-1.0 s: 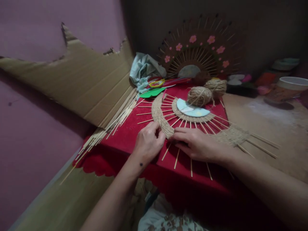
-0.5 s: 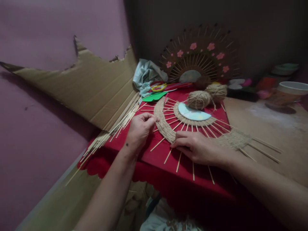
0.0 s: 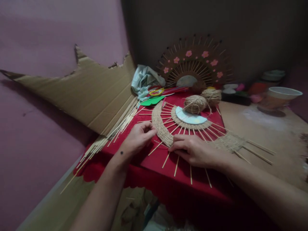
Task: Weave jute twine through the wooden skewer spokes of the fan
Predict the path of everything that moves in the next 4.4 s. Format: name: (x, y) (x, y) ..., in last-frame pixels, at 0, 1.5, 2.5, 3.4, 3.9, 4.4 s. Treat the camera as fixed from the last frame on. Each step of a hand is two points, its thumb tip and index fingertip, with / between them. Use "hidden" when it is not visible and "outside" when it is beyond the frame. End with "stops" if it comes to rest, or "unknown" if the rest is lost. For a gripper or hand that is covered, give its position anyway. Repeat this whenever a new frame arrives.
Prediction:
half-woven skewer and jute fan: (193, 132) (188, 136) stops
strand of jute twine: (159, 140) (157, 144) (145, 139) (144, 135) (149, 128) (152, 125)
left hand: (160, 131)/(155, 134) (151, 136)/(151, 139) (136, 131)/(135, 134) (134, 136)/(136, 136) (144, 124)/(146, 124) (150, 120)/(149, 121)
right hand: (176, 151)/(171, 155) (222, 76)/(216, 79) (161, 136)/(159, 137) (153, 134)/(154, 137) (158, 131)/(156, 134) (160, 137)/(156, 132)

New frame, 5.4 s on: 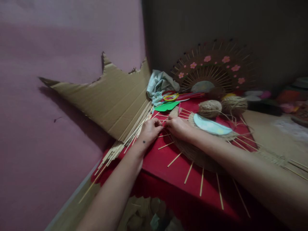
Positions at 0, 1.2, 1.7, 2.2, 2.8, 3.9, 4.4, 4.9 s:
strand of jute twine: (165, 124) (157, 128) (161, 125) (168, 124) hidden (157, 122) (156, 126) (160, 120)
left hand: (162, 128)/(162, 127) (151, 127)/(153, 127) (160, 125)/(160, 125) (170, 122)/(169, 122) unknown
right hand: (167, 126)/(166, 128) (166, 124)/(165, 127) (166, 130)/(164, 131) (172, 136)/(167, 136) (174, 130)/(170, 132) (164, 120)/(163, 121) (165, 120)/(164, 122) (163, 125)/(161, 125)

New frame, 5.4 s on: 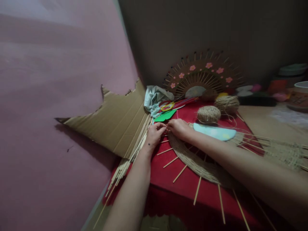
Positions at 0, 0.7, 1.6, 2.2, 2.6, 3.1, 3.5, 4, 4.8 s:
half-woven skewer and jute fan: (210, 151) (211, 151) (214, 154) (216, 157) (215, 156) (215, 156) (217, 156) (215, 151) (216, 153)
smaller ball of jute twine: (208, 115) (208, 115) (208, 115) (208, 115) (204, 112) (198, 101) (198, 104) stops
strand of jute twine: (167, 127) (169, 124) (180, 121) (207, 127) (186, 123) (186, 123) (186, 123) (172, 123) (169, 128)
left hand: (165, 128)/(167, 128) (168, 137)/(167, 141) (172, 134)/(170, 135) (172, 135)/(170, 138) (173, 135)/(170, 138) (172, 135)/(169, 137) (172, 137)/(170, 140) (172, 136)/(168, 140) (168, 135)/(168, 138)
right hand: (168, 127)/(168, 127) (169, 124)/(170, 125) (189, 134)/(185, 134) (238, 126)/(242, 130) (207, 120)/(208, 106) (204, 100)/(203, 93) (233, 124)/(233, 129) (218, 118)/(220, 118) (173, 141)/(172, 142)

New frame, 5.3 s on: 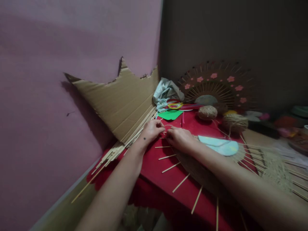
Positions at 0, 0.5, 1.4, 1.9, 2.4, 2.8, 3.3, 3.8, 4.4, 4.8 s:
strand of jute twine: (166, 127) (163, 129) (166, 127) (173, 128) (170, 124) (170, 123) (165, 126) (162, 127) (164, 124) (169, 129)
left hand: (164, 130)/(164, 131) (155, 132)/(157, 133) (161, 129)/(161, 130) (173, 127)/(173, 128) (168, 126)/(169, 127) (170, 124)/(169, 125) (165, 121)/(165, 123) (158, 126)/(158, 123) (156, 130)/(155, 122) (168, 129)/(166, 123)
right hand: (169, 137)/(167, 137) (170, 137)/(169, 136) (170, 137)/(169, 138) (174, 129)/(173, 132) (171, 133)/(171, 134) (171, 133)/(168, 127) (170, 131)/(168, 133) (170, 131)/(167, 132) (171, 130)/(169, 132) (173, 130)/(168, 130)

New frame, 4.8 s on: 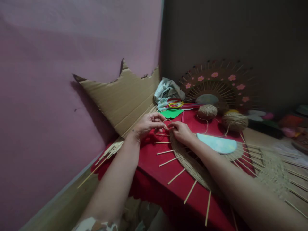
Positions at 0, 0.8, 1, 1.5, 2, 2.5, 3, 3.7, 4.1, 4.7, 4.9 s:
strand of jute twine: (168, 127) (170, 128) (167, 120) (179, 120) (190, 128) (209, 133) (218, 101) (218, 169) (218, 156) (282, 123) (234, 152)
left hand: (166, 126)/(164, 121) (161, 127)/(166, 126) (159, 127)/(165, 126) (171, 131)/(172, 133) stops
right hand: (172, 128)/(167, 128) (170, 125)/(168, 130) (174, 119)/(171, 125) (190, 104)/(185, 109) (227, 100)/(219, 102) (272, 120)/(262, 112) (296, 53)/(271, 48) outside (229, 160)/(220, 152) (306, 127)/outside (250, 133)/(241, 131)

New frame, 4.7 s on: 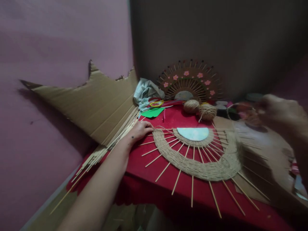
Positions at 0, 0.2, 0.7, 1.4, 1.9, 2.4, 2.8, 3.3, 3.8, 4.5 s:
strand of jute twine: (236, 109) (208, 138) (157, 129) (153, 135) (152, 132) (153, 146) (148, 141) (143, 141) (143, 141) (160, 150)
left hand: (153, 130)/(154, 131) (153, 130)/(154, 131) (152, 131)/(155, 132) (151, 132)/(154, 131) (151, 132)/(153, 133) (153, 148)/(155, 146) (144, 147)/(147, 149) (137, 150)/(141, 151) (135, 150)/(139, 152) (160, 154)/(162, 157)
right hand: (249, 110)/(252, 110) (216, 121)/(211, 120) (163, 130)/(162, 132) (157, 145)/(155, 148) (158, 151)/(157, 153) (156, 149)/(155, 151) (156, 142)/(153, 145) (152, 141)/(151, 143) (152, 140)/(151, 142) (164, 146)/(157, 149)

